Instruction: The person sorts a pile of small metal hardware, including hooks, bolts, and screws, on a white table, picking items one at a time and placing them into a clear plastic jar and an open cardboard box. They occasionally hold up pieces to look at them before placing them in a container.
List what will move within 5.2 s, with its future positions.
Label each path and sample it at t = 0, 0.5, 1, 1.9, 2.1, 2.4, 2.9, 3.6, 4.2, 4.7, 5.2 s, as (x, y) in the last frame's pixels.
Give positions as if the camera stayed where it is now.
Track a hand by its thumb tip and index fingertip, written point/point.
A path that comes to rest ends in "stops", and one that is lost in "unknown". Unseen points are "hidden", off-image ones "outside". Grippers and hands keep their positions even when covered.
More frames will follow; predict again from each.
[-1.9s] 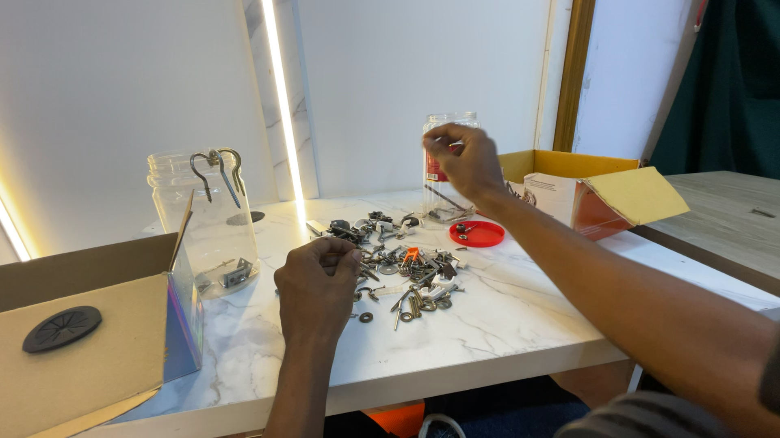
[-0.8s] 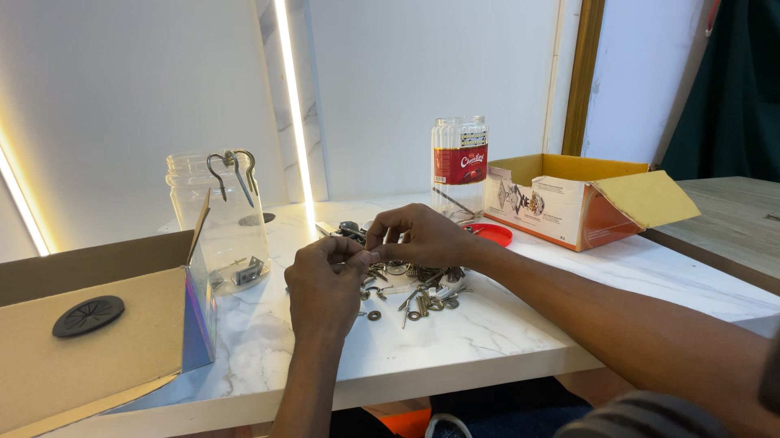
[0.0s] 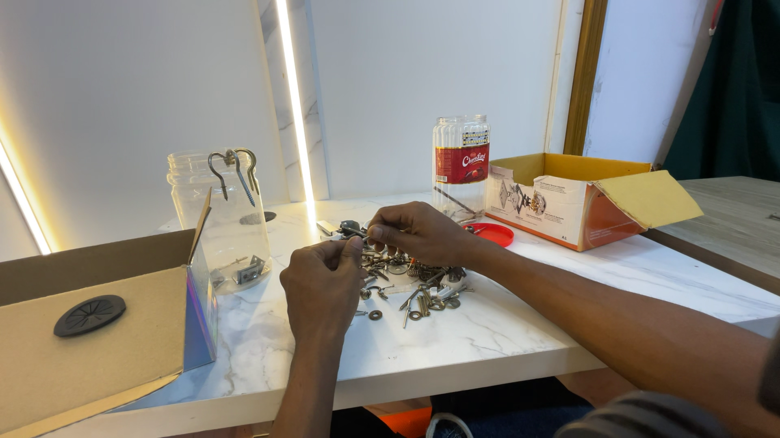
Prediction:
small silver screw: (364, 238) (355, 243) (462, 125) (476, 120) hidden hidden hidden hidden hidden hidden hidden
white plastic cable clip: (392, 227) (392, 227) (392, 227) (392, 227) (392, 227) (392, 227) hidden hidden (380, 221) (361, 233) (371, 231)
left hand: (357, 238)/(354, 251) (352, 252)/(348, 245) (361, 264)/(358, 259) (364, 271)/(361, 261) (364, 272)/(363, 261) (365, 272)/(362, 261) (365, 272)/(364, 263) (365, 269)/(363, 262) (362, 265)/(361, 260) (357, 261)/(341, 237) (362, 266)/(346, 242)
right hand: (371, 231)/(373, 245) (368, 241)/(372, 241) (469, 131)/(473, 132) (480, 112)/(483, 114) (477, 112)/(476, 116) (478, 113)/(477, 111) (386, 241)/(365, 229) (394, 243)/(381, 236) (380, 213)/(371, 217) (361, 244)/(344, 231) (376, 244)/(368, 224)

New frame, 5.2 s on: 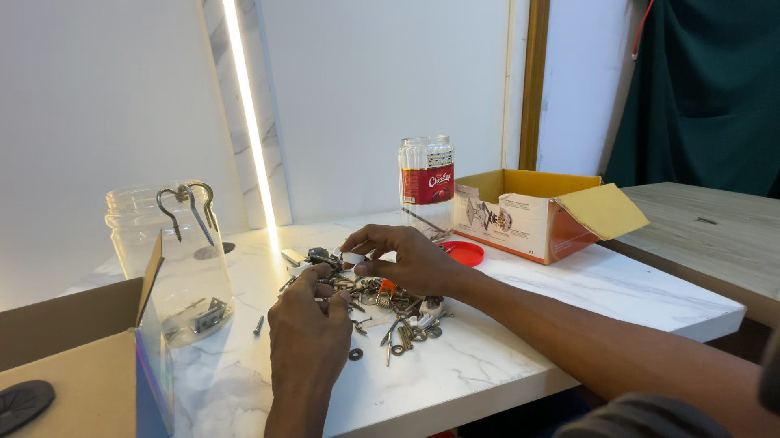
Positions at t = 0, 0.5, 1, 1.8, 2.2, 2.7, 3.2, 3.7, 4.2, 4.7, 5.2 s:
white plastic cable clip: (351, 258) (377, 234) (511, 159) hidden hidden hidden hidden hidden hidden hidden hidden
white plastic cable clip: hidden hidden hidden hidden hidden hidden hidden (390, 240) (376, 248) (361, 271) (348, 273)
left hand: (343, 296)/(325, 270) (351, 297)/(331, 273) (362, 297)/(359, 291) (365, 296)/(367, 293) (366, 304)/(367, 289) (344, 308)/(357, 284) (346, 308)/(357, 287) (356, 300)/(357, 284) (355, 293)/(348, 272) (370, 279)/(351, 274) (339, 277)/(336, 268)
right hand: (356, 270)/(347, 249) (378, 244)/(380, 231) (476, 185)/(502, 156) (471, 191)/(501, 167) (408, 236)/(407, 225) (405, 254)/(377, 241) (403, 261)/(384, 259) (394, 238)/(387, 235) (383, 252)/(371, 245) (368, 280)/(357, 264) (359, 290)/(351, 265)

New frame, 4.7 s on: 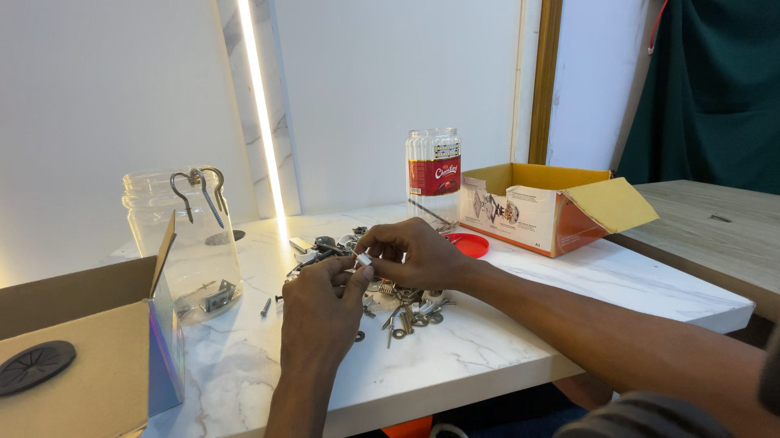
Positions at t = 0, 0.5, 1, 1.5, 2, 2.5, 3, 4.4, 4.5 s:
white plastic cable clip: (363, 259) (350, 261) (387, 207) (450, 189) (497, 177) hidden hidden hidden hidden
orange plastic clip with nails: (389, 273) (389, 273) (389, 273) (389, 273) (389, 273) (389, 273) (389, 273) (401, 258) (401, 257)
left hand: (372, 266)/(353, 262) (341, 264)/(338, 256) (347, 270)/(344, 258) (353, 272)/(354, 267) (353, 274)/(354, 270) (359, 276)/(360, 279) (370, 279)/(368, 278) (367, 297)/(368, 291) (368, 296)/(369, 291)
right hand: (370, 269)/(359, 253) (361, 277)/(353, 253) (377, 221)/(385, 207) (437, 185)/(454, 171) (445, 197)/(489, 171) (443, 205)/(490, 172) (450, 212)/(481, 194) (376, 285)/(368, 265) (376, 284)/(369, 263)

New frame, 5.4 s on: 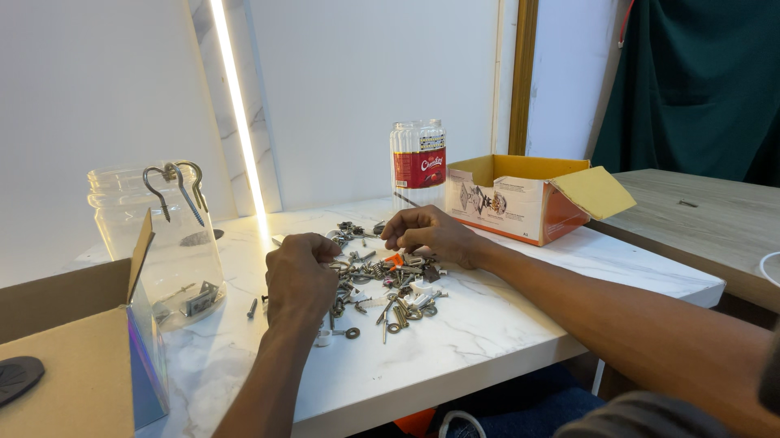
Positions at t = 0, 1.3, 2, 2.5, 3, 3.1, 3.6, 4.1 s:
orange plastic clip with nails: (394, 259) (350, 239) (362, 235) (370, 232) (363, 232) (365, 231) (357, 230) (353, 226)
left hand: (321, 267)/(335, 249) (353, 241)/(355, 233) (380, 235)/(370, 235) (366, 232)/(362, 228) (355, 231)/(359, 225) (358, 232)/(363, 228) (365, 232)/(363, 232) (365, 229)/(360, 223)
right hand: (403, 244)/(387, 238) (401, 247)/(394, 245) (379, 255)/(375, 244) (378, 247)/(378, 243) (379, 235)/(382, 236) (376, 241)/(376, 234) (377, 251)/(375, 239) (376, 237)/(376, 232)

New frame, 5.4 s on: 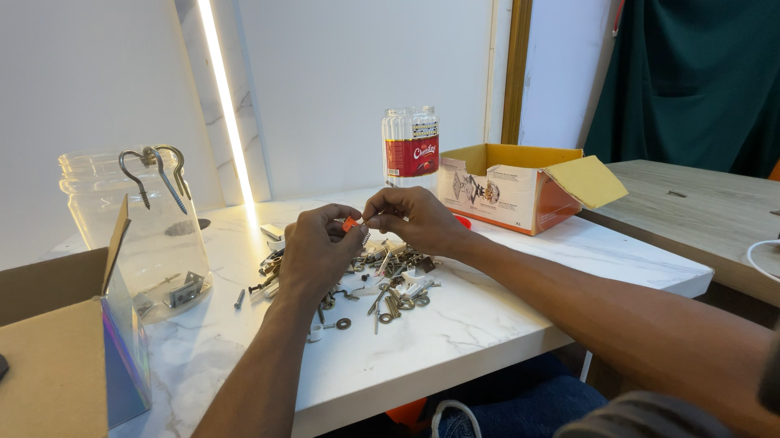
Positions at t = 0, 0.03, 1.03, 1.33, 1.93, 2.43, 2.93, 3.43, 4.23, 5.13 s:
orange plastic clip with nails: (349, 224) (350, 224) (350, 214) (351, 210) (364, 220) (349, 217) (352, 212) (354, 211) stops
small metal screw hook: hidden hidden (364, 221) (366, 221) hidden hidden hidden hidden hidden (368, 202)
right hand: (369, 224)/(367, 219) (369, 222)/(366, 218) (371, 219)/(367, 213) (371, 215)/(371, 226) (374, 217)/(385, 237) (368, 228)/(367, 230) (374, 213)/(370, 220) (373, 213)/(369, 227) (366, 225)/(364, 228) (377, 201)/(371, 204)

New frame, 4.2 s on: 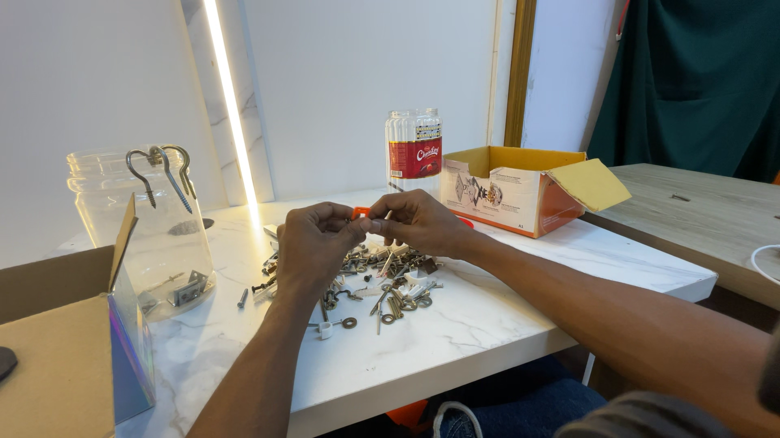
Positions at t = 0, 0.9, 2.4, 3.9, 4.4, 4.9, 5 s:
small metal screw hook: hidden (371, 204) (371, 210) (368, 210) (368, 218) (360, 192) (364, 193)
left hand: (370, 222)/(357, 220) (364, 219)/(355, 205) (371, 217)/(367, 224) (361, 212)/(361, 216) (361, 209)/(363, 221) (348, 197)/(350, 196) (356, 199)/(356, 191)
right hand: (369, 226)/(367, 230) (380, 203)/(374, 205) (376, 226)/(374, 208) (376, 206)/(370, 212) (372, 210)/(368, 217) (364, 237)/(361, 219) (362, 237)/(358, 214)

